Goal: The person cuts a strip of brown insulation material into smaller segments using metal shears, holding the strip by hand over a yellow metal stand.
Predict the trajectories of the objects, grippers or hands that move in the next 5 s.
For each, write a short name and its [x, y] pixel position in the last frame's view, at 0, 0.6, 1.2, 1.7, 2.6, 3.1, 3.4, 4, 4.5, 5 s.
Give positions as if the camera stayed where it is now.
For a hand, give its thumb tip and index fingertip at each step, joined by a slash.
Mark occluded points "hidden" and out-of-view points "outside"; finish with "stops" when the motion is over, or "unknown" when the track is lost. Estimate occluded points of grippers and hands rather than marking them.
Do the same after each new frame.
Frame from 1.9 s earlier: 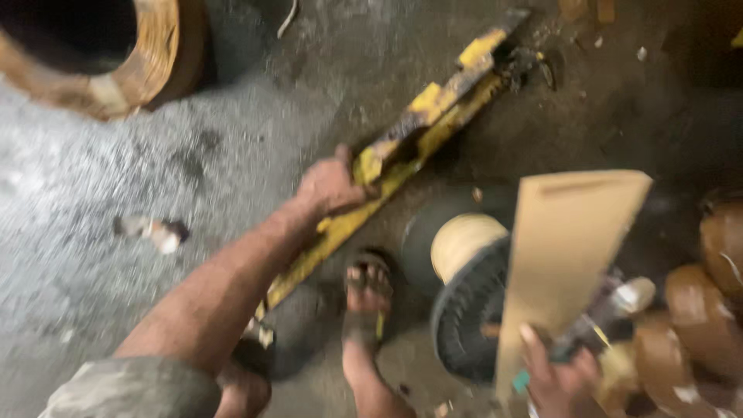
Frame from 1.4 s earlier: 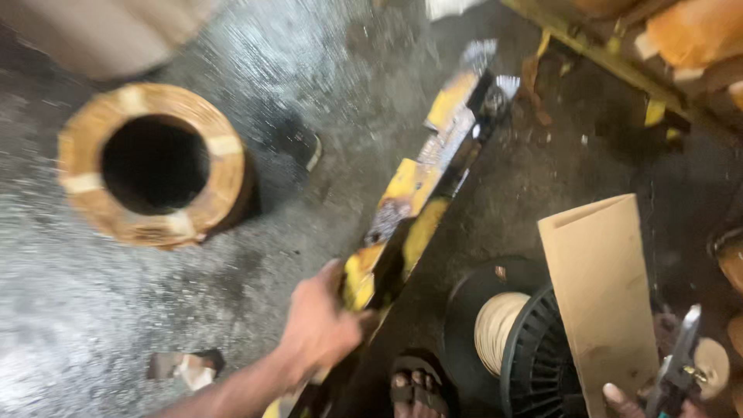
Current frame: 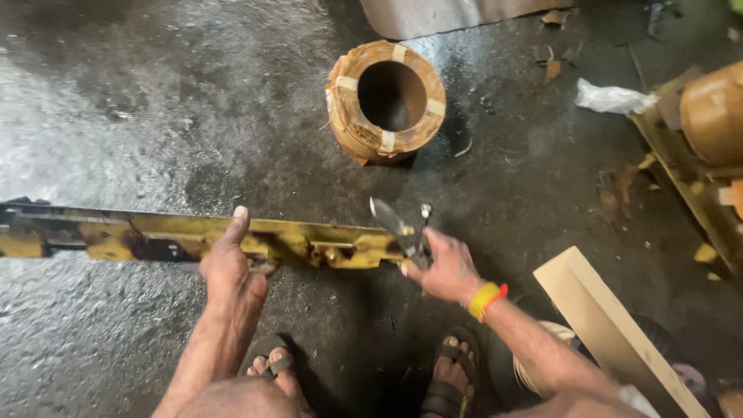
yellow metal stand: [197, 240] [233, 195] [234, 186] [234, 185] [261, 164] [317, 181] stops
brown insulation strip: [621, 346] [621, 346] [621, 346] [621, 346] [621, 346] [636, 302] [480, 167] [259, 141] [259, 178] [222, 150]
metal shears with teal handles: [412, 242] [421, 200] [484, 133] [559, 208] [670, 334] [645, 349] [500, 240] [451, 181] [410, 227] [395, 219]
left hand: [242, 211]/[239, 215] [253, 218]/[252, 174] [255, 204]/[244, 158] [266, 205]/[248, 145] [400, 206]/[404, 165] [408, 282]/[398, 255] [449, 198]/[444, 152] [275, 99]/[270, 48] [291, 138]/[295, 127] [313, 140]/[320, 108]
right hand: [404, 267]/[419, 234] [411, 229]/[424, 207] [478, 155]/[491, 141] [542, 234]/[547, 209] [628, 349]/[645, 328] [618, 349]/[640, 321] [480, 281]/[490, 229] [434, 202]/[421, 196] [427, 248]/[411, 244] [397, 284]/[400, 276]

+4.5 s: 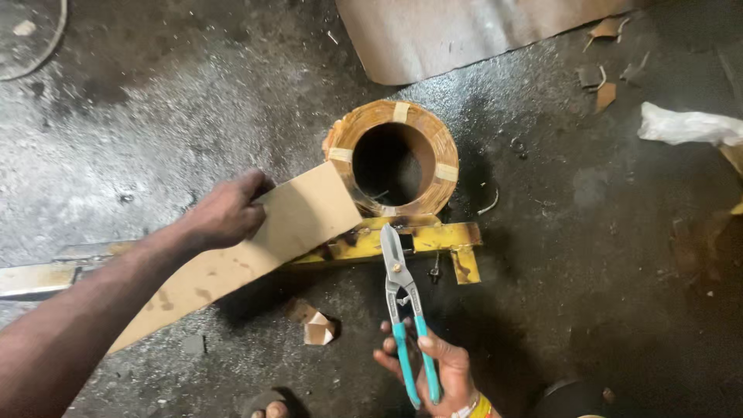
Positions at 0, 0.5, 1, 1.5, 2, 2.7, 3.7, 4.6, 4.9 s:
brown insulation strip: [226, 261] [168, 252] [154, 260] [177, 271] [177, 271] [177, 271] [181, 259] [210, 245] [211, 248]
metal shears with teal handles: [404, 304] [388, 292] [397, 290] [376, 320] [365, 320] [357, 322] [404, 293] [389, 301] [385, 302]
left hand: [262, 209]/[271, 191] [284, 212]/[293, 171] [304, 232]/[299, 162] [348, 253]/[355, 273] [350, 261]/[365, 293] [337, 268]/[354, 301] [341, 256]/[302, 161] [358, 257]/[325, 163] [359, 266]/[321, 170]
right hand: [421, 336]/[406, 324] [383, 381]/[390, 367] [413, 388]/[408, 376] [434, 416]/[429, 410] [375, 332]/[381, 298] [353, 314]/[379, 303] [401, 379]/[393, 369] [403, 388]/[379, 356] [388, 377]/[376, 357]

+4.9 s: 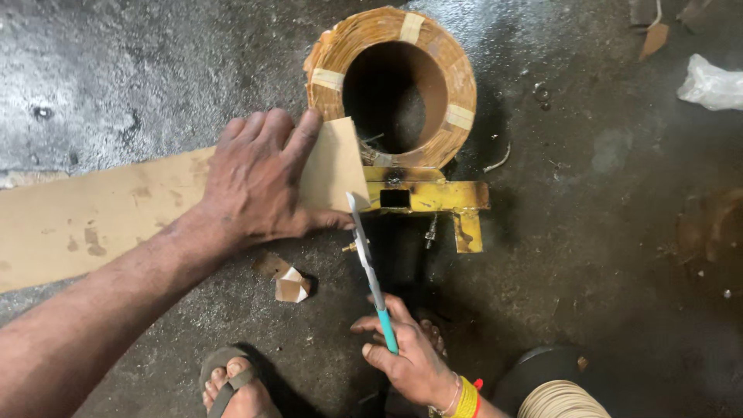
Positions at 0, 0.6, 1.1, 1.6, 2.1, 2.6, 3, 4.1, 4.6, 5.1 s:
brown insulation strip: [151, 206] [141, 211] [147, 210] [147, 210] [139, 213] [123, 216] [116, 219] [101, 220] [108, 209] [100, 223]
left hand: [347, 235]/[306, 111] [343, 231]/[302, 118] [342, 237]/[306, 116] [343, 241]/[309, 121] [341, 240]/[307, 120] [341, 244]/[306, 120] [339, 245]/[307, 123] [327, 249]/[301, 121] [338, 248]/[315, 123] [337, 257]/[310, 133]
right hand: [369, 355]/[357, 332] [381, 368]/[356, 332] [379, 371]/[355, 343] [372, 370]/[359, 352] [367, 372]/[367, 368] [367, 369]/[363, 338] [370, 379]/[364, 318] [366, 381]/[349, 359] [360, 366]/[355, 355] [359, 368]/[360, 363]

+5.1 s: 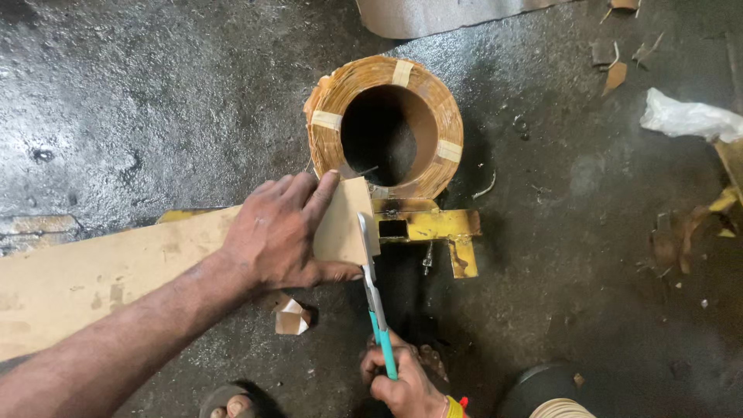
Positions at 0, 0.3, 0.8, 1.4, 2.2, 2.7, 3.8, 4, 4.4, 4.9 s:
brown insulation strip: [157, 265] [160, 272] [156, 272] [139, 227] [249, 199] [262, 205] [251, 208] [252, 206] [252, 211] [244, 208]
metal shears with teal handles: [375, 298] [373, 299] [370, 298] [383, 311] [517, 273] [490, 273] [440, 274] [441, 275] [444, 277] [456, 283]
left hand: [358, 281]/[326, 171] [359, 280]/[326, 170] [357, 287]/[327, 175] [295, 233]/[278, 130] [386, 242]/[374, 136] [380, 245]/[370, 142] [370, 234]/[372, 145] [371, 233]/[371, 146] [376, 231]/[366, 151] [382, 229]/[363, 145]
right hand: [378, 386]/[378, 382] [377, 384]/[375, 379] [370, 388]/[369, 377] [402, 417]/[381, 402] [485, 382]/[466, 353] [472, 380]/[450, 346] [456, 376]/[431, 338] [459, 375]/[432, 337] [453, 366]/[428, 346] [451, 377]/[433, 343]

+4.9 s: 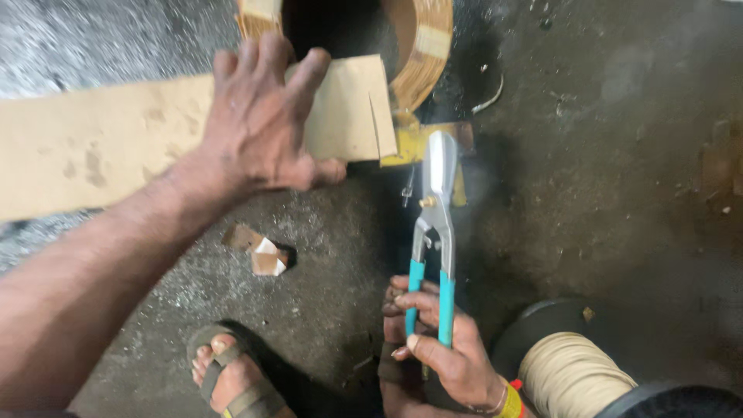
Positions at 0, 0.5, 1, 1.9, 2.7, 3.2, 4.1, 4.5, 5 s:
brown insulation strip: [151, 134] [112, 141] [57, 171] [72, 189] [68, 192] [65, 194] [87, 206] [91, 211] [108, 214]
metal shears with teal handles: [433, 236] [381, 248] [338, 232] [337, 227] [344, 225] [337, 227] [341, 223] [347, 231] [354, 234]
left hand: [340, 168]/[314, 56] [315, 151]/[272, 1] [276, 159]/[189, 32] [263, 163]/[183, 50] [257, 165]/[185, 51] [257, 166]/[188, 57] [240, 180]/[195, 65] [245, 196]/[207, 80] [256, 216]/[233, 99]
right hand: [416, 341]/[401, 303] [404, 352]/[376, 318] [360, 342]/[330, 306] [359, 343]/[327, 303] [362, 323]/[336, 307] [349, 332]/[323, 309] [354, 317]/[345, 310] [360, 320]/[349, 319] [364, 332]/[353, 324]

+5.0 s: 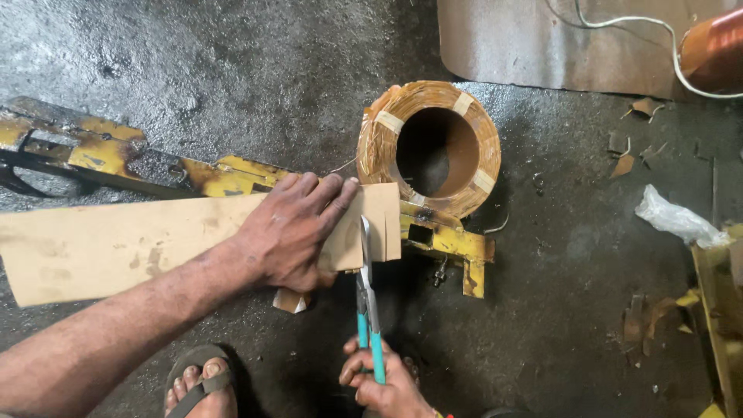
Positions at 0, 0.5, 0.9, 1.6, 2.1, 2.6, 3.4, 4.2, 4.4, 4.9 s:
brown insulation strip: [203, 238] [204, 245] [199, 251] [191, 202] [200, 211] [205, 211] [197, 212] [206, 224] [209, 224] [224, 239]
metal shears with teal handles: [368, 298] [362, 299] [365, 297] [358, 298] [360, 295] stops
left hand: [322, 268]/[345, 177] [326, 278]/[344, 182] [341, 279]/[339, 167] [322, 230]/[308, 122] [342, 246]/[314, 143] [347, 247]/[314, 144] [349, 246]/[320, 145] [350, 258]/[327, 154] [351, 259]/[328, 158] [352, 279]/[326, 170]
right hand: [363, 393]/[353, 384] [353, 386]/[354, 385] [356, 380]/[348, 376] [369, 395]/[345, 375] [358, 389]/[338, 369] [358, 391]/[337, 367] [357, 394]/[331, 369] [348, 381]/[337, 374] [351, 374]/[341, 374] [354, 377]/[347, 376]

